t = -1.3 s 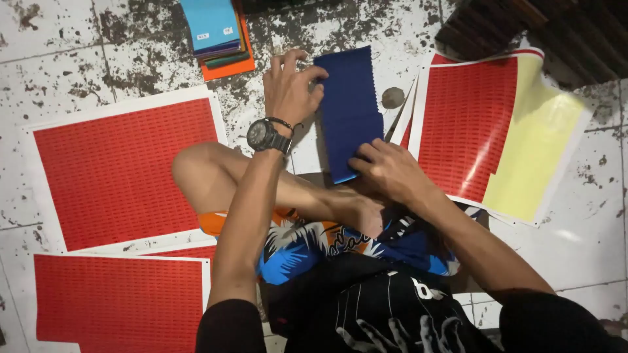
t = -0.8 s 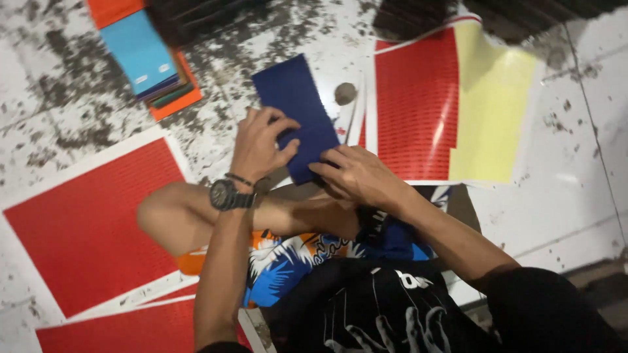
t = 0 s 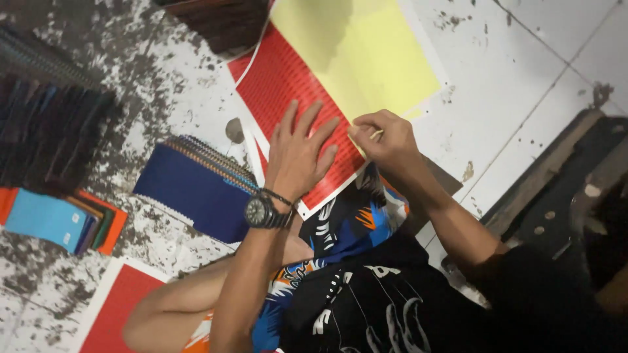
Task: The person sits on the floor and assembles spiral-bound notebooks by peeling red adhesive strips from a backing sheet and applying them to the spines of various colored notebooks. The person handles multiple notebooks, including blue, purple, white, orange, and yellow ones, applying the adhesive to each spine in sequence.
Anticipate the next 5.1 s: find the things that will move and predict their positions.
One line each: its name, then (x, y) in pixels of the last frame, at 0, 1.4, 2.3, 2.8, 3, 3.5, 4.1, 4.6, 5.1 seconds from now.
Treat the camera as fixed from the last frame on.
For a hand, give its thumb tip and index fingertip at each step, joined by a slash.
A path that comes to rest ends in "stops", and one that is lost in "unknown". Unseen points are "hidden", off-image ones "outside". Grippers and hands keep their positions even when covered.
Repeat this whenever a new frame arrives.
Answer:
small red sticker: hidden (345, 128) (325, 101) (329, 102) (331, 101) (330, 100) hidden hidden (303, 74)
small red sticker: hidden hidden (344, 123) (343, 130) (344, 130) (371, 94) hidden hidden hidden
left hand: (334, 146)/(336, 122) (341, 146)/(343, 115) (346, 131)/(322, 103) (348, 138)/(327, 104) (348, 139)/(329, 105) (345, 141)/(328, 103) (334, 128)/(289, 91) (329, 123)/(310, 70) (339, 119)/(299, 80)
right hand: (353, 133)/(353, 122) (345, 139)/(349, 127) (352, 134)/(349, 124) (349, 132)/(349, 125) (347, 133)/(347, 128) (379, 98)/(375, 100) (358, 120)/(351, 107) (335, 127)/(345, 129) (352, 128)/(341, 120)

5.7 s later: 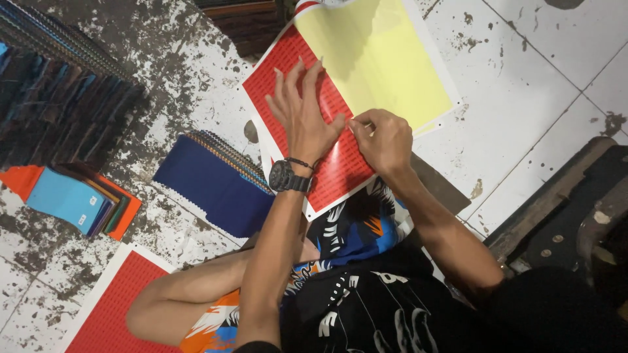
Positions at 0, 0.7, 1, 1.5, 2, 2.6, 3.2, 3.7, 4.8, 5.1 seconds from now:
small red sticker: hidden hidden hidden hidden hidden (184, 112) (166, 189) (167, 177) hidden hidden
small red sticker: hidden hidden hidden hidden hidden hidden hidden hidden (152, 189) (164, 185)
small red sticker: hidden hidden hidden hidden (301, 118) (223, 181) (182, 230) hidden (181, 211) (184, 208)
left hand: (348, 112)/(319, 63) (323, 92)/(294, 64) (336, 109)/(310, 57) (339, 109)/(314, 55) (285, 71)/(279, 58) (186, 144)/(229, 135) (145, 210)/(137, 202) (175, 207)/(166, 189) (164, 204)/(133, 185) (168, 199)/(141, 178)
right hand: (352, 121)/(357, 124) (355, 108)/(357, 107) (346, 119)/(349, 117) (350, 105)/(354, 111) (336, 122)/(341, 128) (253, 126)/(244, 113) (175, 186)/(174, 186) (178, 172)/(180, 172) (194, 176)/(191, 177) (174, 183)/(172, 179)

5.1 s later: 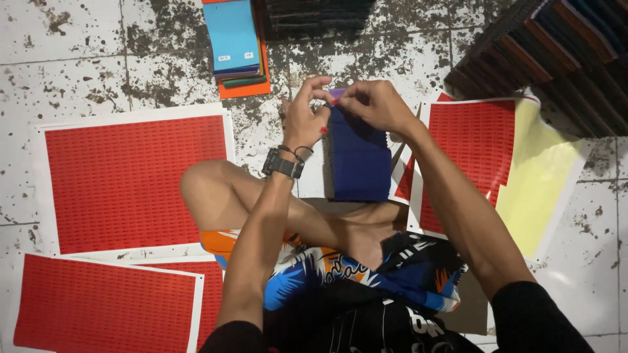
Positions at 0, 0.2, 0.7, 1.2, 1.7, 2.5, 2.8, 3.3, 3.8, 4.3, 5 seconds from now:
small red sticker: (324, 129) (325, 132) (321, 128) (316, 123) (311, 119) hidden hidden (310, 117) (312, 116) (319, 125) hidden
left hand: (322, 112)/(330, 80) (319, 112)/(323, 78) (318, 108)/(332, 102) (312, 106)/(322, 74) (315, 97)/(311, 70) (315, 108)/(332, 102) (317, 111)/(332, 99) (309, 93)/(310, 71) (311, 92)/(315, 70) (308, 103)/(320, 81) (320, 109)/(333, 98)
right hand: (341, 107)/(341, 103) (343, 99)/(343, 101) (339, 101)/(342, 102) (339, 90)/(340, 83) (340, 105)/(337, 103) (338, 101)/(342, 103) (340, 89)/(343, 83) (351, 115)/(354, 117) (343, 106)/(341, 104) (346, 99)/(346, 107) (349, 94)/(351, 88)

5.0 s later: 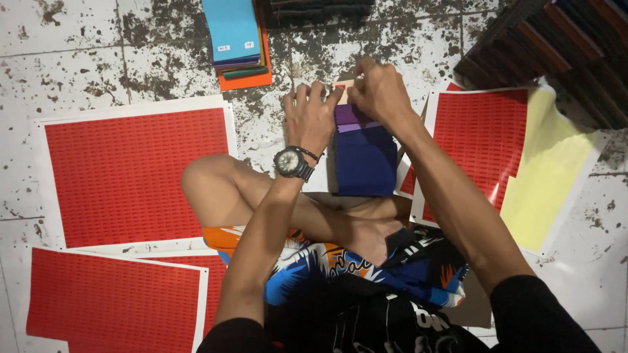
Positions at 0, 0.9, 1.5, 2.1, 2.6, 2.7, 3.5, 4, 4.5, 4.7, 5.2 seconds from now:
left hand: (326, 100)/(340, 88) (339, 63)/(340, 62) (321, 84)/(327, 79) (332, 97)/(338, 86) (319, 90)/(328, 83) (318, 84)/(323, 80) (311, 73)/(315, 60) (328, 103)/(340, 94) (329, 104)/(340, 92) (321, 104)/(329, 94) (325, 101)/(337, 96)
right hand: (356, 83)/(358, 77) (350, 100)/(346, 104) (350, 90)/(350, 97) (350, 83)/(355, 101) (355, 89)/(355, 81) (354, 90)/(358, 88) (359, 97)/(356, 103) (347, 91)/(351, 96) (364, 84)/(363, 82) (361, 85)/(366, 92) (385, 141)/(369, 119)

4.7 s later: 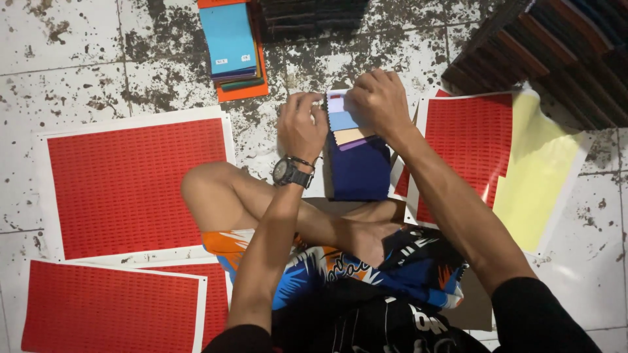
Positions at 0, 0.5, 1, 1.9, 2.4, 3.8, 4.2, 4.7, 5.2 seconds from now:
red sticker sheet with exposed yellow backing: (498, 168) (498, 168) (498, 168) (498, 168) (498, 168) (499, 179) (510, 180) (509, 178) (514, 181)
left hand: (314, 110)/(321, 100) (317, 107)/(328, 101) (314, 99)/(330, 95) (331, 121)/(332, 103) (346, 155)/(329, 138) (473, 210)/(495, 179) (513, 183)/(510, 178) (483, 195)/(515, 164) (512, 181)/(532, 140)
right hand: (351, 91)/(356, 98) (376, 144)/(359, 123) (353, 110)/(350, 97) (358, 207)/(357, 190) (376, 155)/(401, 126) (497, 187)/(501, 189) (511, 192)/(516, 182) (501, 185)/(505, 183) (493, 188)/(499, 183)

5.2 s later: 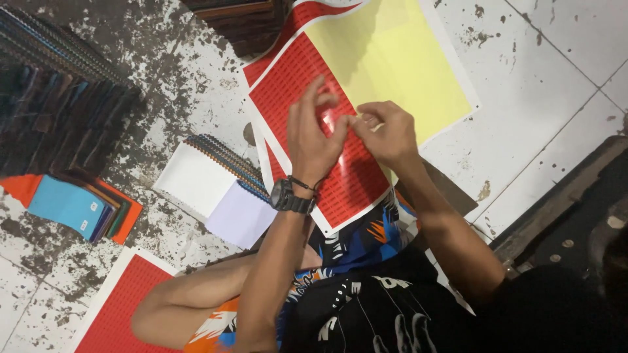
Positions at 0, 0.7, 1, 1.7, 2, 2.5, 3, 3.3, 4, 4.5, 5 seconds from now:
left hand: (350, 118)/(324, 77) (358, 119)/(322, 64) (337, 101)/(302, 62) (344, 117)/(322, 69) (343, 115)/(307, 69) (332, 98)/(310, 51) (335, 105)/(314, 51) (314, 74)/(286, 53) (330, 95)/(307, 49) (337, 97)/(310, 50) (274, 63)/(276, 48)
right hand: (356, 121)/(360, 109) (366, 113)/(364, 101) (351, 108)/(358, 101) (349, 109)/(353, 112) (365, 104)/(367, 105) (341, 109)/(352, 104) (347, 106)/(349, 109) (350, 102)/(350, 108) (337, 101)/(344, 101) (350, 96)/(349, 100) (312, 118)/(326, 100)

